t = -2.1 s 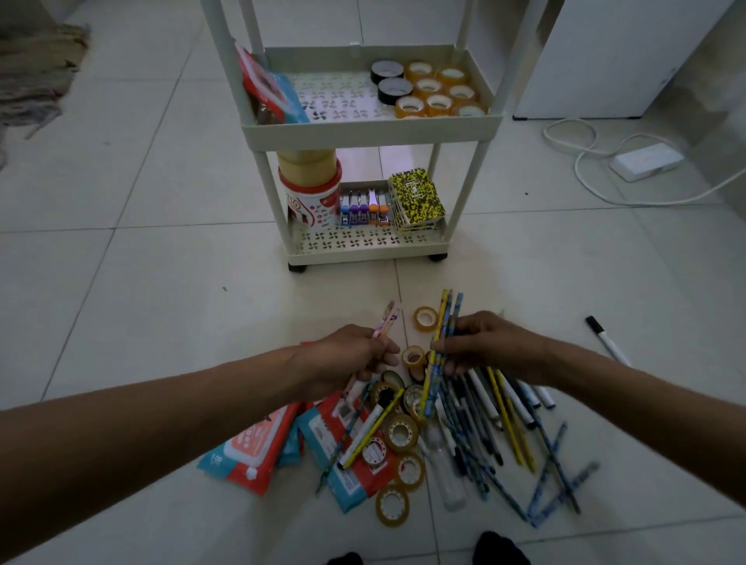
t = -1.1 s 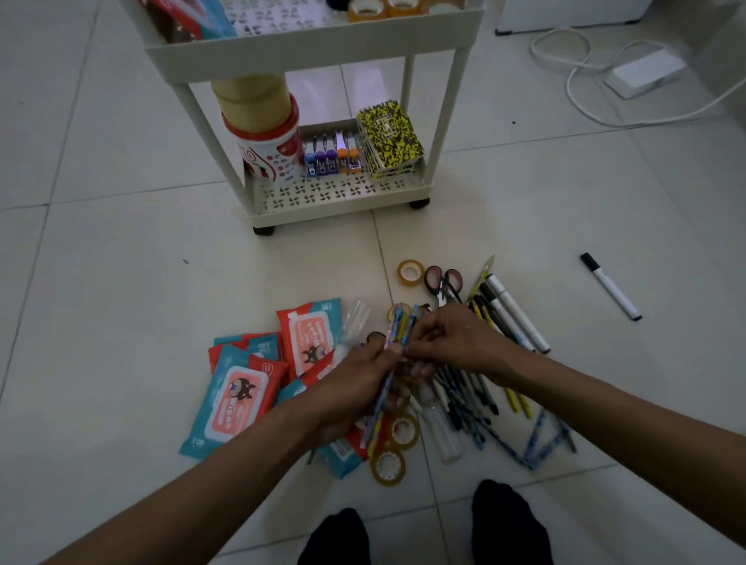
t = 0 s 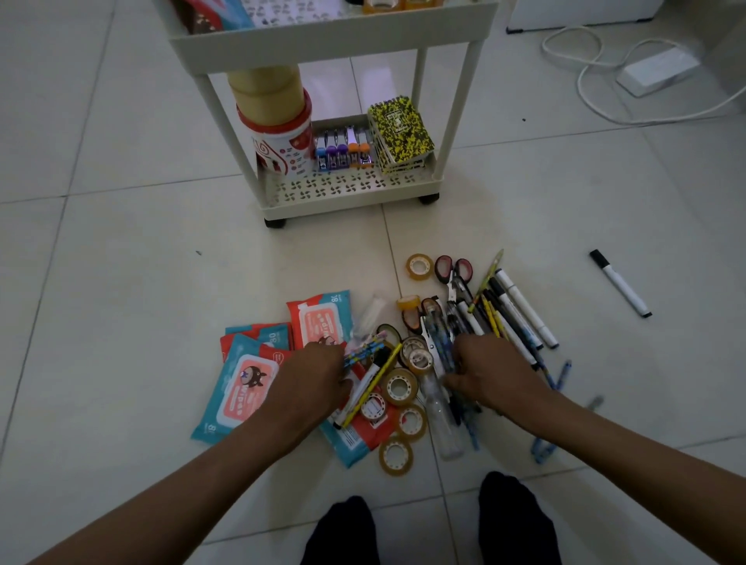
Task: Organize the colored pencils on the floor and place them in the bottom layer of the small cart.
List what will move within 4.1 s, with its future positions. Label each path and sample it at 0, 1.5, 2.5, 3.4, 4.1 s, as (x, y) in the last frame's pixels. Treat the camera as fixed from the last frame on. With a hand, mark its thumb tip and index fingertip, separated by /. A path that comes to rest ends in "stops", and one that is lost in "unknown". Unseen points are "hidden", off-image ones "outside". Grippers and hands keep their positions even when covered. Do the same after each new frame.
bunch of colored pencils: (356, 355) (389, 368) (385, 305) (422, 304) (537, 362)
left hand: (357, 371)/(348, 356) (393, 383)/(381, 362) (401, 307)/(385, 322) (440, 305)/(429, 322) (566, 378)/(539, 384)
right hand: (440, 374)/(463, 363) (491, 291)/(517, 310) (485, 272)/(498, 293) (499, 270)/(518, 291) (579, 411)/(614, 426)

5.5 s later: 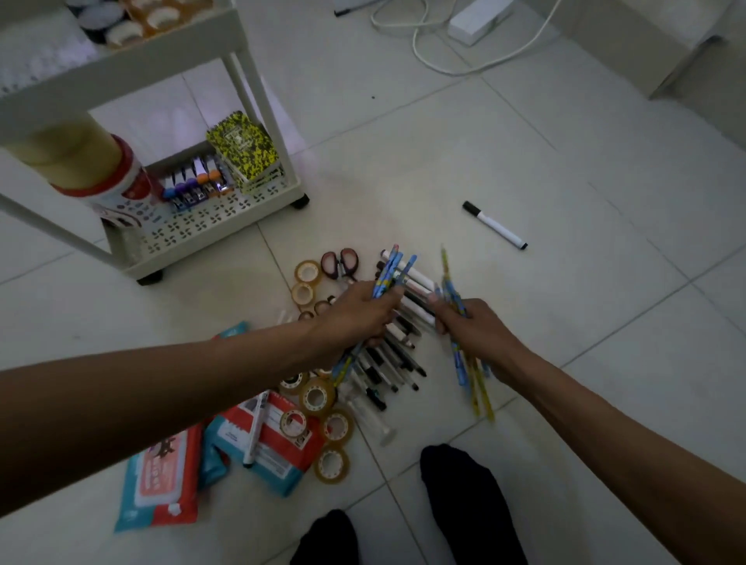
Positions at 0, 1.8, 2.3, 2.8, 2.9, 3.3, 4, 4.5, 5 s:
bunch of colored pencils: (375, 297) (428, 324) (450, 313) (459, 273) (453, 281) (474, 318) (471, 316) (483, 299) (401, 243)
left hand: (402, 286)/(394, 305) (434, 291)/(425, 284) (488, 313)/(460, 291) (468, 332)/(448, 284) (456, 318)/(449, 284) (472, 302)/(485, 307) (469, 304)/(478, 307) (476, 321)/(477, 301) (436, 317)/(425, 286)
right hand: (432, 289)/(441, 330) (414, 304)/(395, 311) (428, 293)/(423, 300) (420, 264)/(428, 274) (413, 275)/(421, 278) (430, 300)/(446, 319) (432, 298)/(446, 317) (451, 281)/(454, 306) (361, 215)/(384, 249)

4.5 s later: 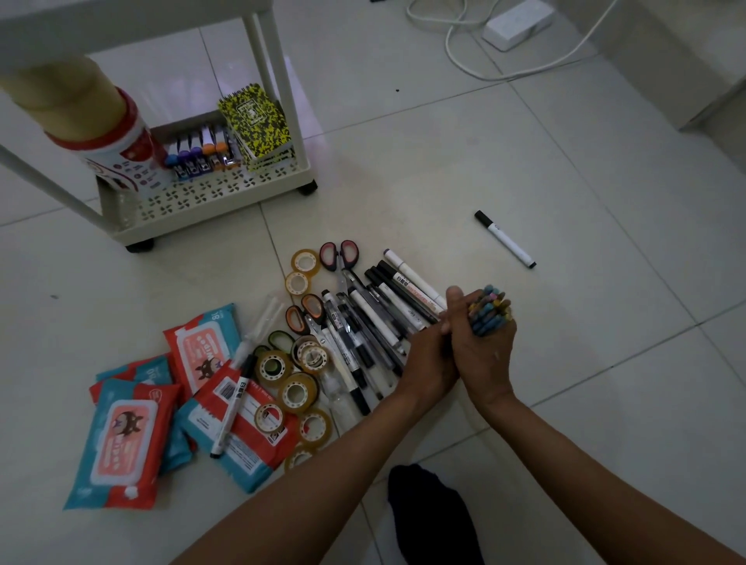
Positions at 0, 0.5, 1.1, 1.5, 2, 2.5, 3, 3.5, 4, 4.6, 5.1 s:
bunch of colored pencils: (484, 315) (404, 245) (272, 192) (176, 191) (147, 193) (193, 190) (175, 191) (186, 190) (193, 184) stops
left hand: (474, 336)/(477, 316) (433, 327)/(426, 292) (174, 251)/(168, 215) (171, 284)/(173, 270) (133, 232)/(136, 220) (161, 214)/(162, 198) (187, 210)/(172, 205) (198, 213)/(159, 197) (196, 201)/(155, 190) (194, 203)/(153, 194) (193, 195)/(159, 196)
right hand: (454, 292)/(452, 318) (369, 209)/(388, 248) (231, 220)/(245, 198) (178, 213)/(188, 184) (142, 213)/(143, 188) (204, 175)/(209, 179) (209, 188)/(209, 180) (228, 171)/(230, 152) (219, 168)/(221, 163) (221, 173)/(224, 155) (223, 175)/(222, 158)

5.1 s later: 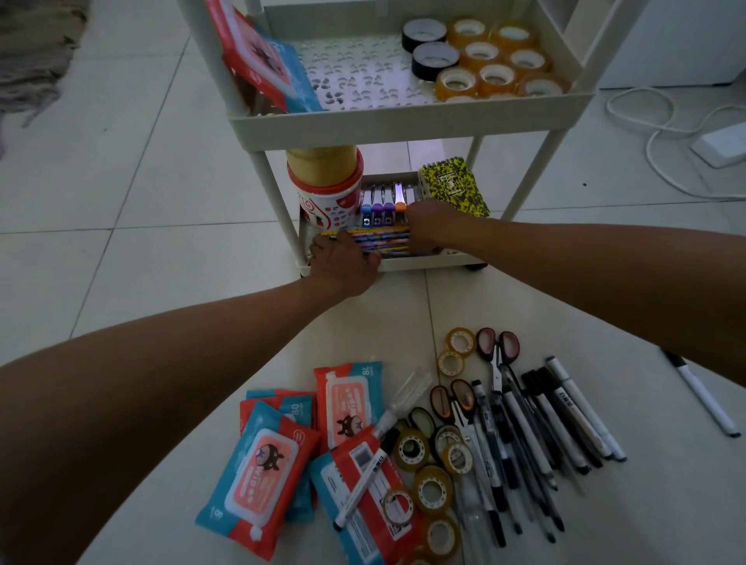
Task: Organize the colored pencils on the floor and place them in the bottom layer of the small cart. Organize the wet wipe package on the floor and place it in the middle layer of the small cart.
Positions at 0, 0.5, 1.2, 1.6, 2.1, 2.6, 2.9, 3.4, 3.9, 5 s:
red and teal wet wipe pack: (364, 492) (364, 492) (364, 492) (367, 494) (358, 448) (358, 450) (351, 424) (378, 365) (370, 369) (380, 368)
left hand: (378, 248)/(340, 236) (361, 277)/(354, 249) (361, 417)/(360, 403) (366, 442)/(356, 421) (357, 405)/(350, 401) (368, 429)/(364, 398) (351, 403)/(351, 395) (354, 324)/(355, 361) (364, 361)/(365, 353) (276, 471)/(261, 448)
right hand: (411, 238)/(412, 220) (412, 240)/(415, 223) (461, 360)/(455, 340) (457, 424)/(444, 400) (426, 415)/(417, 391) (458, 423)/(449, 417) (394, 453)/(379, 401) (377, 382)/(375, 368) (382, 383)/(394, 363) (390, 385)/(386, 339)

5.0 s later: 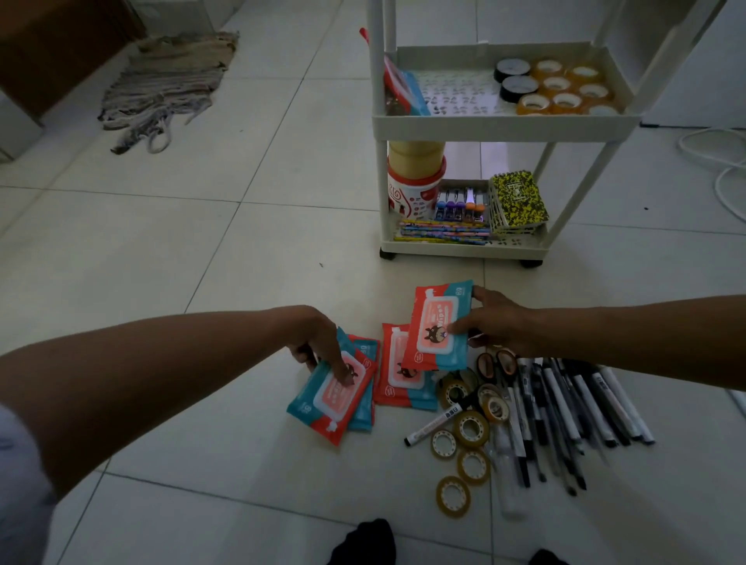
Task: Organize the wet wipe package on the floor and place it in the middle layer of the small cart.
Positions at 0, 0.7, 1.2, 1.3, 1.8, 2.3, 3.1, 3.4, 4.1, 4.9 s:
red and teal wet wipe pack: (439, 326) (442, 290) (437, 300) (438, 303) (478, 316) (491, 319) (494, 310) (483, 311) hidden hidden
red and teal wet wipe pack: (335, 389) (388, 300) (393, 281) (395, 282) (441, 287) (459, 292) (458, 294) hidden hidden hidden
red and teal wet wipe pack: (404, 370) (404, 370) (404, 370) (404, 370) (404, 370) (418, 363) (414, 336) (449, 351) (462, 324) (462, 328)
red and teal wet wipe pack: (362, 412) (362, 412) (362, 412) (362, 412) (362, 412) (362, 412) (362, 412) (362, 412) (362, 412) (345, 375)
left hand: (352, 382)/(337, 371) (388, 293)/(385, 295) (424, 302)/(416, 295) (424, 304)/(416, 299) (416, 302)/(395, 323) (430, 380)/(399, 314) (406, 334)/(409, 321) (446, 331)/(435, 305) (365, 310)/(331, 313) (359, 384)/(335, 356)
right hand: (449, 333)/(448, 302) (466, 297)/(463, 296) (438, 329)/(448, 334) (438, 331)/(455, 324) (461, 324)/(461, 323) (480, 321)/(477, 318) (491, 309)/(484, 307) (469, 313)/(458, 313) (455, 331)/(453, 316) (456, 335)/(456, 321)

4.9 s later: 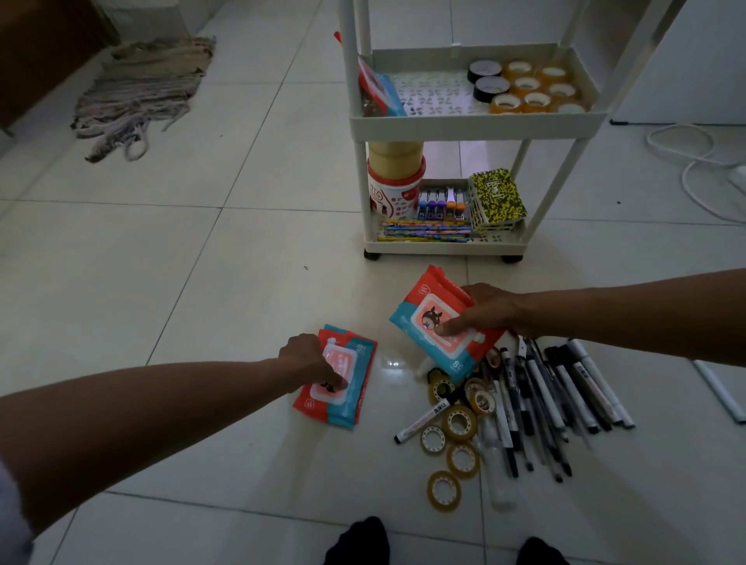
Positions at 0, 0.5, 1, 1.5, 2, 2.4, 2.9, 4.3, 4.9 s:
red and teal wet wipe pack: (444, 323) (445, 321) (460, 300) hidden hidden hidden hidden hidden hidden
red and teal wet wipe pack: (333, 376) (360, 375) (419, 327) (434, 320) (450, 317) (450, 303) (449, 274) (374, 302) (391, 312)
small red and teal wet wipe pack: hidden hidden (369, 375) (369, 375) (378, 386) (396, 322) (399, 304) hidden hidden
left hand: (348, 384)/(322, 357) (358, 386)/(351, 364) (420, 307)/(401, 287) (382, 293)/(371, 298) (362, 386)/(365, 372) (380, 336)/(387, 328) (384, 314)/(395, 299) (379, 331)/(359, 284) (388, 339)/(366, 303)
right hand: (440, 330)/(440, 317) (441, 330)/(443, 319) (441, 302)/(439, 316) (439, 324)/(436, 315) (451, 323)/(454, 314) (446, 309)/(453, 297) (453, 278)/(447, 276) (391, 322)/(380, 277) (416, 341)/(413, 307)

